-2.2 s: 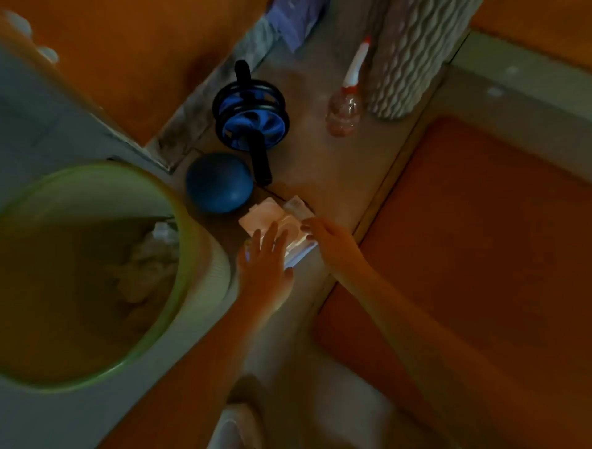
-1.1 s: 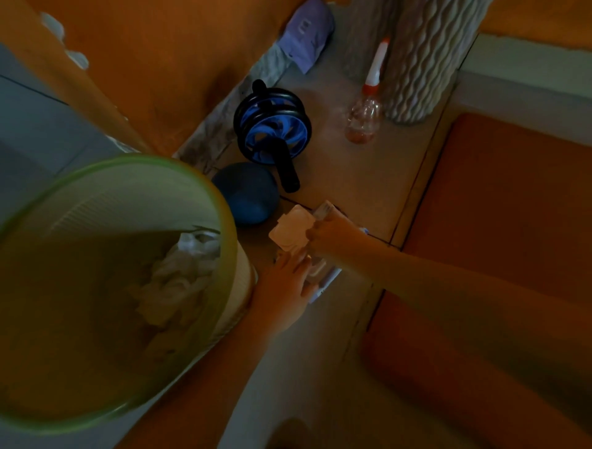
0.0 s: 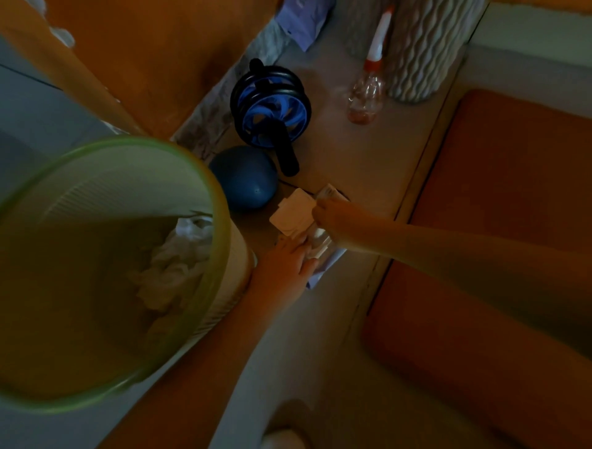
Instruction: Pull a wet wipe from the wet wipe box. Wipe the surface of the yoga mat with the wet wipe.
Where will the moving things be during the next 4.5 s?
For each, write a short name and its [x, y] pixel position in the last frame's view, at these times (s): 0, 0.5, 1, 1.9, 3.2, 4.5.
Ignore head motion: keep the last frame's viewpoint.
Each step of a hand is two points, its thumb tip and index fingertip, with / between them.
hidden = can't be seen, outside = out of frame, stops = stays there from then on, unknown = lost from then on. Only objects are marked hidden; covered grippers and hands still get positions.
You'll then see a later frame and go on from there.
white wet wipe: [319, 230] [333, 215] [418, 258] [467, 343] [448, 346] [546, 396]
right hand: [327, 221]/[320, 214] [337, 199]/[332, 205] [389, 245]/[395, 237] [461, 381]/[448, 342] [438, 376]/[425, 347] [519, 428]/[528, 389]

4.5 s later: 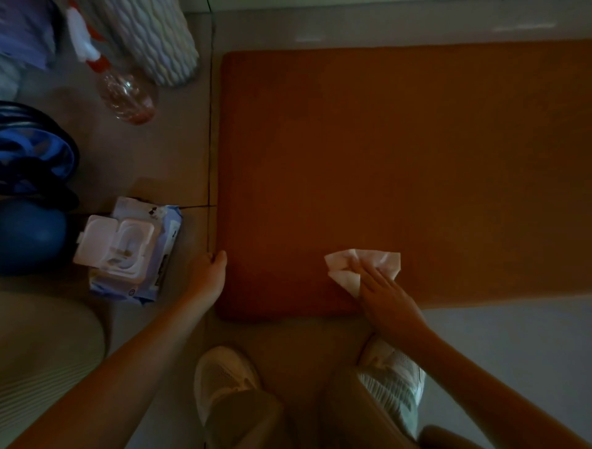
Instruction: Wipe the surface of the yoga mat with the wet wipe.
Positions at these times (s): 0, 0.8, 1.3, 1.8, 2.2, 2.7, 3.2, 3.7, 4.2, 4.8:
white wet wipe: [363, 270] [354, 267] [357, 245] [360, 220] [365, 227] [363, 215] [342, 194] [324, 182] [284, 190] [264, 195]
left hand: [222, 248]/[232, 259] [221, 252]/[209, 256] unknown
right hand: [358, 303]/[351, 273] [341, 290]/[339, 254] unknown

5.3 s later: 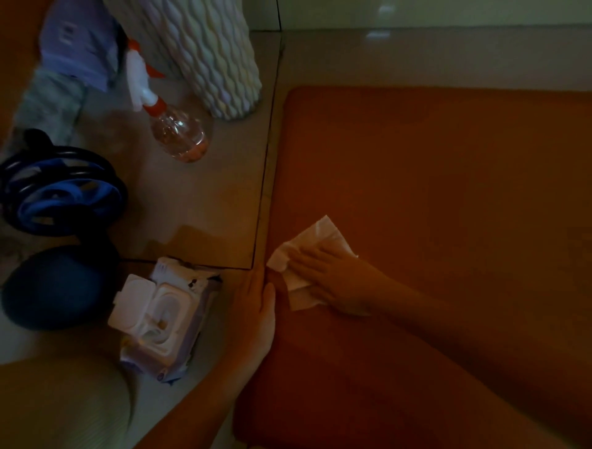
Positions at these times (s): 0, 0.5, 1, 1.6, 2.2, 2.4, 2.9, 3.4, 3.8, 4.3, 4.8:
white wet wipe: [313, 263] [366, 238] [396, 235] [362, 201] [315, 160] [342, 130] [362, 105] [350, 109] [347, 141] [358, 177] [351, 215]
left hand: [268, 281]/[260, 260] [273, 278]/[261, 255] [282, 257]/[268, 232] [280, 221]/[268, 203] [284, 228]/[269, 210] [290, 228]/[282, 211] [293, 236]/[287, 216] [293, 235]/[286, 212] [292, 234]/[285, 212] [292, 233]/[288, 212] [296, 234]/[289, 203]
right hand: [308, 287]/[289, 255] [356, 257]/[345, 221] [378, 253]/[373, 218] [349, 224]/[341, 190] [293, 177]/[287, 148] [324, 147]/[319, 118] [341, 118]/[342, 90] [338, 116]/[338, 90] [343, 160]/[335, 129] [354, 191]/[348, 163] [346, 228]/[342, 196]

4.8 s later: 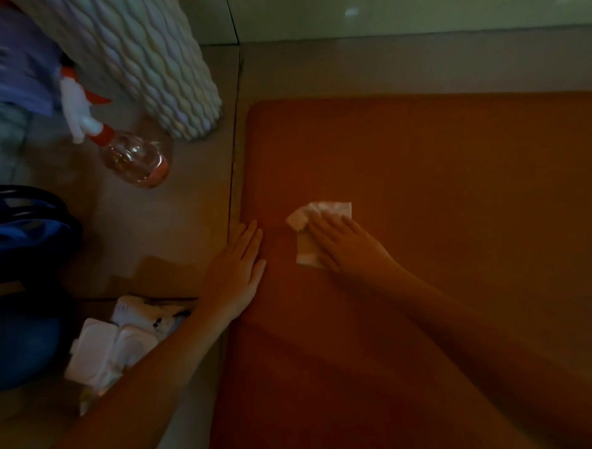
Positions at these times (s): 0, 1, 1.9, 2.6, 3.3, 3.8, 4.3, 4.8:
white wet wipe: [323, 233] [351, 300] [345, 371] [304, 392] [409, 322] [403, 345] [437, 329] [445, 299]
left hand: [266, 258]/[259, 224] [266, 298]/[256, 266] [253, 320]/[246, 289] [253, 319]/[243, 287] [288, 338]/[270, 299] [297, 337]/[275, 299] [317, 328]/[287, 307] [323, 305]/[301, 272]
right hand: [319, 248]/[312, 214] [335, 317]/[322, 283] [342, 394]/[313, 366] [304, 420]/[276, 383] [395, 332]/[388, 291] [387, 365]/[379, 319] [419, 344]/[414, 299] [428, 317]/[423, 277]

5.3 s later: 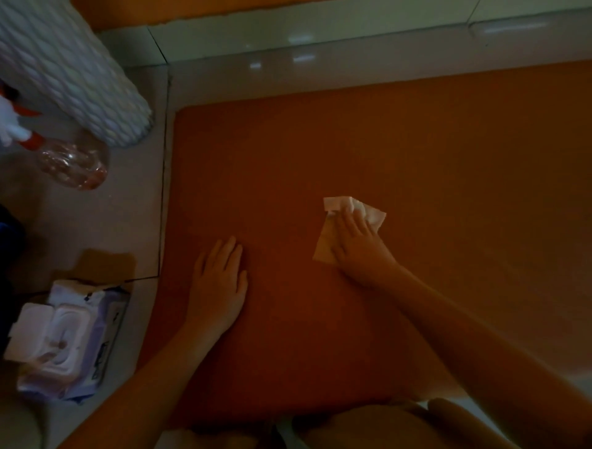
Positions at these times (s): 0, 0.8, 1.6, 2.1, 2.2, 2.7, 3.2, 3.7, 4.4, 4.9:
white wet wipe: [350, 230] [349, 278] [355, 323] [344, 257] [343, 230] [323, 198] [287, 165] [272, 132] [312, 121] [313, 173]
left hand: [246, 265]/[239, 243] [245, 267]/[241, 247] [243, 267]/[241, 244] [245, 268]/[243, 248] [245, 269]/[242, 249] [248, 237]/[236, 210] [248, 213]/[229, 189] [248, 215]/[230, 186] [256, 214]/[230, 182] [242, 216]/[227, 187]
right hand: [333, 241]/[336, 211] [337, 294]/[333, 252] [355, 345]/[336, 296] [341, 266]/[331, 231] [329, 238]/[331, 209] [304, 213]/[306, 181] [272, 181]/[270, 151] [255, 145]/[252, 122] [299, 130]/[297, 109] [301, 185]/[299, 161]

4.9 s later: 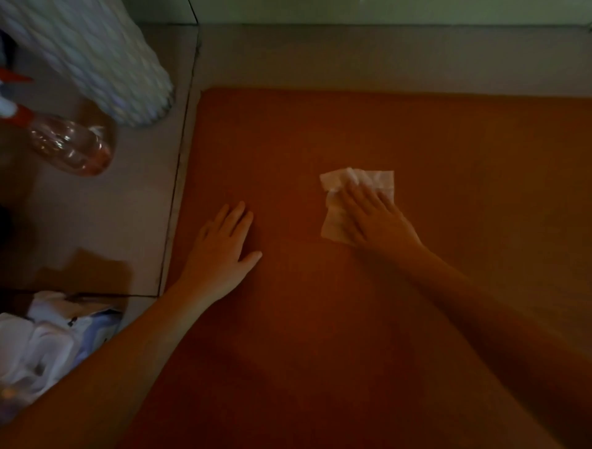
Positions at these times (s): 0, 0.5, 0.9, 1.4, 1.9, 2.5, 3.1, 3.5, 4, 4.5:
white wet wipe: [358, 205] [321, 236] [300, 272] [315, 293] [356, 313] [413, 363] [490, 403] outside outside [480, 386]
left hand: [263, 245]/[250, 204] [237, 264]/[227, 228] [219, 276]/[217, 241] [221, 290]/[216, 255] [231, 303]/[239, 293] [294, 332]/[279, 290] [296, 336]/[293, 301] [308, 334]/[291, 299] [337, 322]/[316, 284] [348, 316]/[330, 277]
right hand: [342, 219]/[342, 185] [309, 245]/[305, 210] [297, 288]/[285, 253] [300, 308]/[286, 271] [338, 324]/[335, 281] [398, 380]/[390, 332] outside/[470, 406] outside/[456, 407] outside/[455, 402] [454, 404]/[447, 341]

